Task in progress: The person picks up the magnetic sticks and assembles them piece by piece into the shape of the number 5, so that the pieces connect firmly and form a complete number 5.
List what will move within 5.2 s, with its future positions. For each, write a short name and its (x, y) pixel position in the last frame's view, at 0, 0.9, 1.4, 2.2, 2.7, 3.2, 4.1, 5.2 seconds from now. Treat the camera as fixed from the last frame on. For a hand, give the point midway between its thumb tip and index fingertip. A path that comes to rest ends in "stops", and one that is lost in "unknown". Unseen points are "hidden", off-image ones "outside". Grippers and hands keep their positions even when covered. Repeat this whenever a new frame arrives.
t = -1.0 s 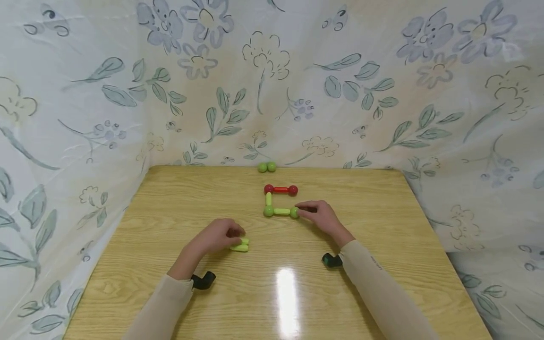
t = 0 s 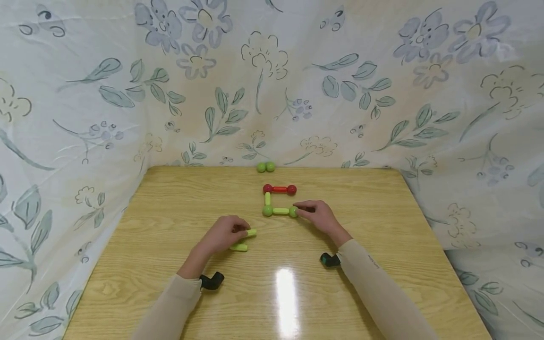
light green magnetic stick: (249, 233) (270, 229) (278, 228) (285, 228) (290, 225) stops
left hand: (250, 233) (270, 230) (278, 229) (286, 229) (291, 226) (292, 225) (296, 225) (296, 225)

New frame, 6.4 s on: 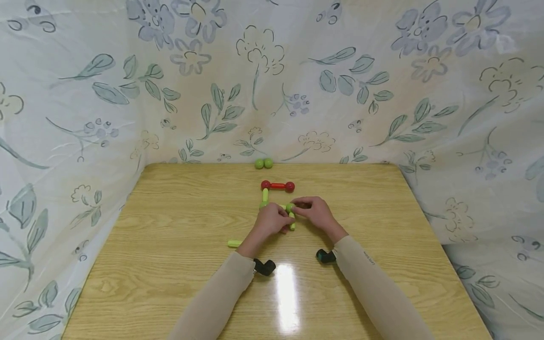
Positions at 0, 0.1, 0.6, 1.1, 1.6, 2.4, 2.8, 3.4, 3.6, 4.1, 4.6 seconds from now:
left hand: (294, 222) (294, 222) (288, 213) (264, 185) (254, 172) (257, 163) stops

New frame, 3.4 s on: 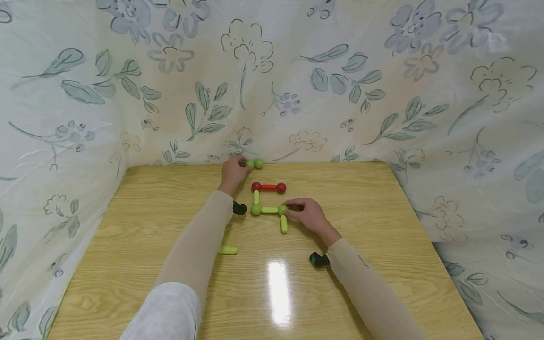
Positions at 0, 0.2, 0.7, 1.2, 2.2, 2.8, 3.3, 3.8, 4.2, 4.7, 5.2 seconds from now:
green magnetic ball: (250, 164) (250, 164) (248, 164) (248, 165) (245, 170) (246, 173) (248, 184) (258, 206) (269, 225) (276, 236) (282, 238)
left hand: (250, 164) (250, 165) (249, 166) (248, 166) (245, 170) (247, 174) (248, 184) (260, 207) (270, 226) (279, 237) (286, 238)

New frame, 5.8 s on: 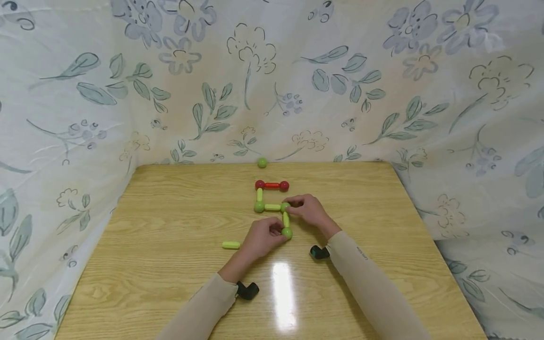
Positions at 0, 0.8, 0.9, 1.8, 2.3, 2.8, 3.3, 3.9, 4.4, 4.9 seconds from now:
left hand: (289, 234) (287, 231) (282, 223) (264, 206) (264, 206) (262, 205) (248, 207) (234, 221) (232, 230) (235, 242)
right hand: (285, 205) (285, 205) (285, 205) (285, 205) (285, 205) (294, 204) (292, 225) (291, 233) stops

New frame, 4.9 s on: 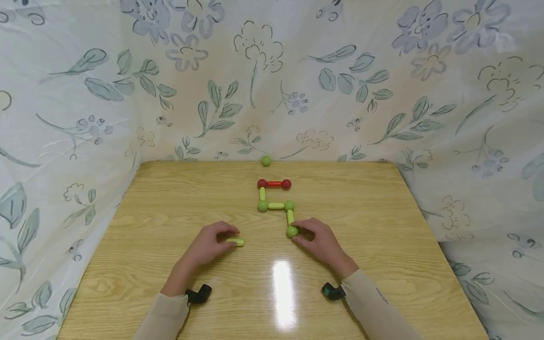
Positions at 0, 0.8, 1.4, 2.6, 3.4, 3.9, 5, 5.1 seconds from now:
light green magnetic stick: (235, 242) (238, 241) (254, 235) (276, 230) stops
left hand: (239, 240) (242, 242) (258, 237) (280, 231) (282, 232) (282, 232) (272, 217) (270, 215)

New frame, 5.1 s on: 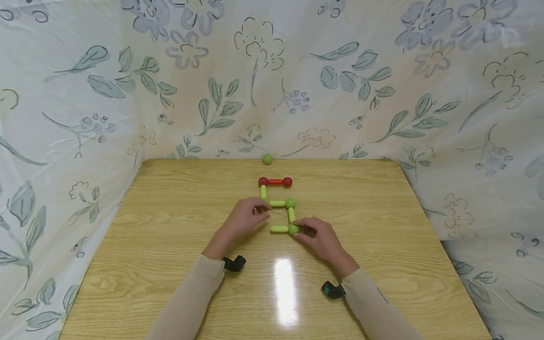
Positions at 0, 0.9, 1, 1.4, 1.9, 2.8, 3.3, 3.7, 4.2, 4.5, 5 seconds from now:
green magnetic ball: (267, 159) (267, 159) (267, 159) (267, 159) (267, 159) (268, 159) (268, 158) (268, 157) (265, 156) (263, 160) (259, 173)
left hand: (271, 213) (259, 166) (260, 165) (260, 160) (260, 158) (267, 160) (269, 158) (269, 157) (265, 157) (264, 161) (260, 174)

